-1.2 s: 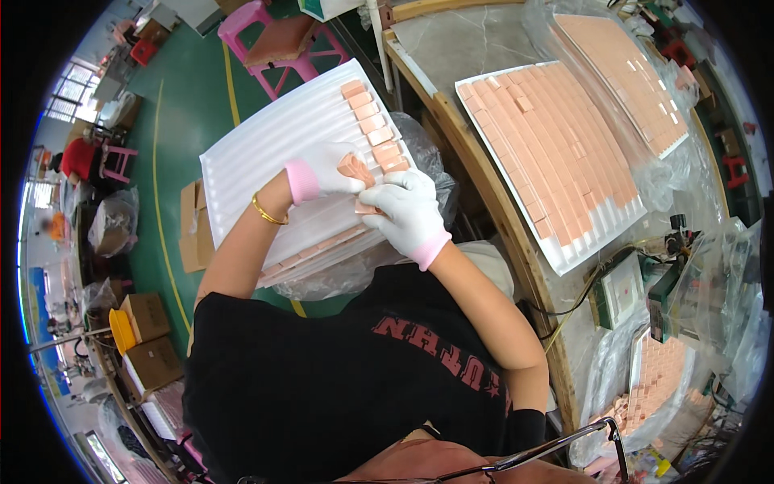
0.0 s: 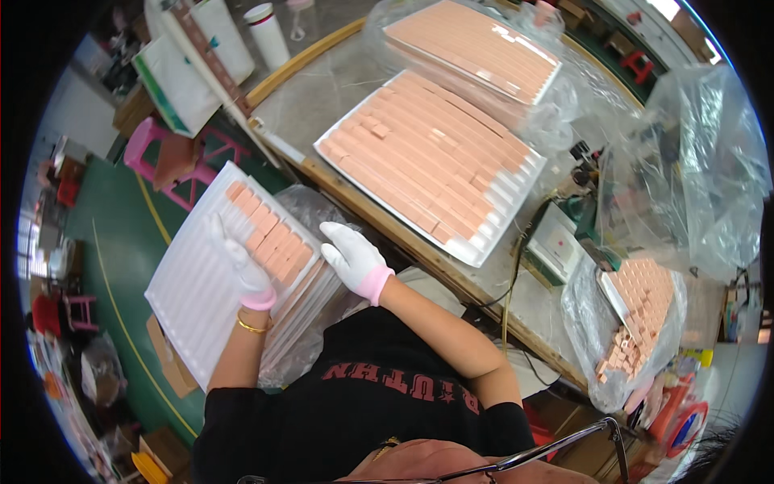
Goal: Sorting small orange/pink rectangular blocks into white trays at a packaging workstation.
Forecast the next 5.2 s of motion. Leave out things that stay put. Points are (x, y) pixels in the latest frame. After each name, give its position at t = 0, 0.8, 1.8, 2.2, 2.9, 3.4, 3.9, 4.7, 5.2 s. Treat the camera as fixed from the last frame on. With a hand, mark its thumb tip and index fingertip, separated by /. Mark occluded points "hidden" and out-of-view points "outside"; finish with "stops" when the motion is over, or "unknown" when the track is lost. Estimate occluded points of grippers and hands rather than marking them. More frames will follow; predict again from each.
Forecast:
peach hollow rectangular shell: hidden (462, 219) (492, 217) (535, 263) (564, 247) hidden hidden hidden hidden
peach hollow rectangular shell: hidden hidden hidden hidden hidden (502, 156) (541, 244) (544, 260) (568, 248)
left hand: (241, 235)/(229, 209) (448, 225)/(470, 214) (481, 223)/(490, 213) (527, 269)/(537, 257) (524, 207)/(536, 196) (498, 161)/(509, 151) (533, 251)/(551, 229) (535, 274)/(558, 245) (505, 150)/(515, 141)
right hand: (325, 248)/(324, 226) (628, 349)/(632, 347) (606, 318)/(606, 318) (589, 294)/(594, 280) (554, 253)/(566, 252) (607, 315)/(613, 314) (560, 277)/(570, 263) (543, 277)/(554, 258) (555, 240)/(566, 242)

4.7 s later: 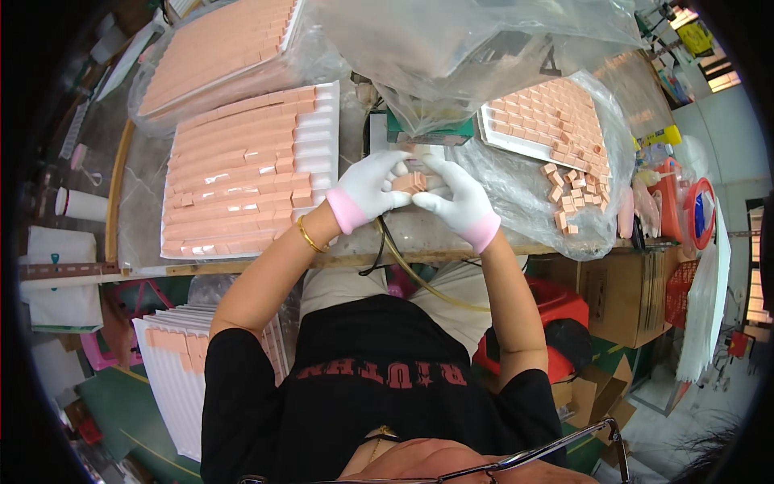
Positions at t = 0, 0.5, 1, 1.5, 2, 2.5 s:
peach hollow rectangular shell: (405, 183) (430, 146) hidden hidden hidden hidden
peach hollow rectangular shell: hidden hidden (318, 109) (412, 181) (439, 148) hidden
left hand: (407, 203)/(409, 156) (306, 111)/(310, 94) (326, 124)/(327, 108) (409, 198)/(416, 170) (321, 100)/(322, 95) (319, 100)/(317, 87)
right hand: (417, 200)/(415, 172) (409, 151)/(425, 142) (549, 189)/(560, 189) (426, 193)/(432, 170) (436, 155)/(448, 144) (541, 169)/(556, 165)

